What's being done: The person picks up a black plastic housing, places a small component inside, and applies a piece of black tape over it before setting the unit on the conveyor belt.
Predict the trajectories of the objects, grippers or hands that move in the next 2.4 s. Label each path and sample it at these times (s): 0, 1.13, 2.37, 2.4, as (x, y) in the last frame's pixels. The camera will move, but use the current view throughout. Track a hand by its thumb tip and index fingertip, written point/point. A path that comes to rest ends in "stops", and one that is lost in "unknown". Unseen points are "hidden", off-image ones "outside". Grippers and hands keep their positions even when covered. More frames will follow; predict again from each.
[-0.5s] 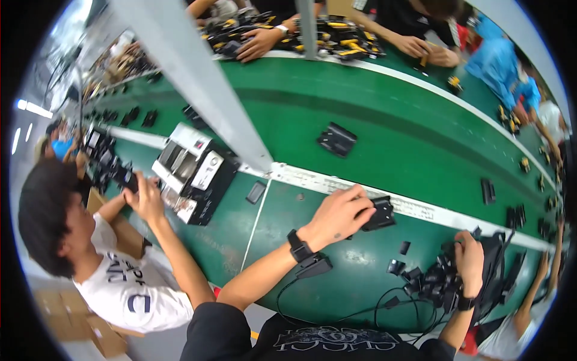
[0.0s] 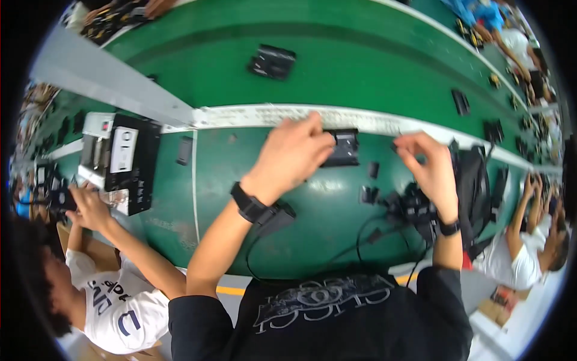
black plastic housing: (338, 148) (342, 155) (406, 106) (406, 106)
black plastic housing: (272, 62) (272, 62) (333, 102) (337, 111)
left hand: (330, 153)/(330, 148) (333, 156)/(328, 153) (301, 96)/(306, 90) (302, 105)/(309, 99)
right hand: (403, 152)/(403, 143) (351, 161)/(357, 152) (373, 174)/(382, 168) (375, 173)/(384, 167)

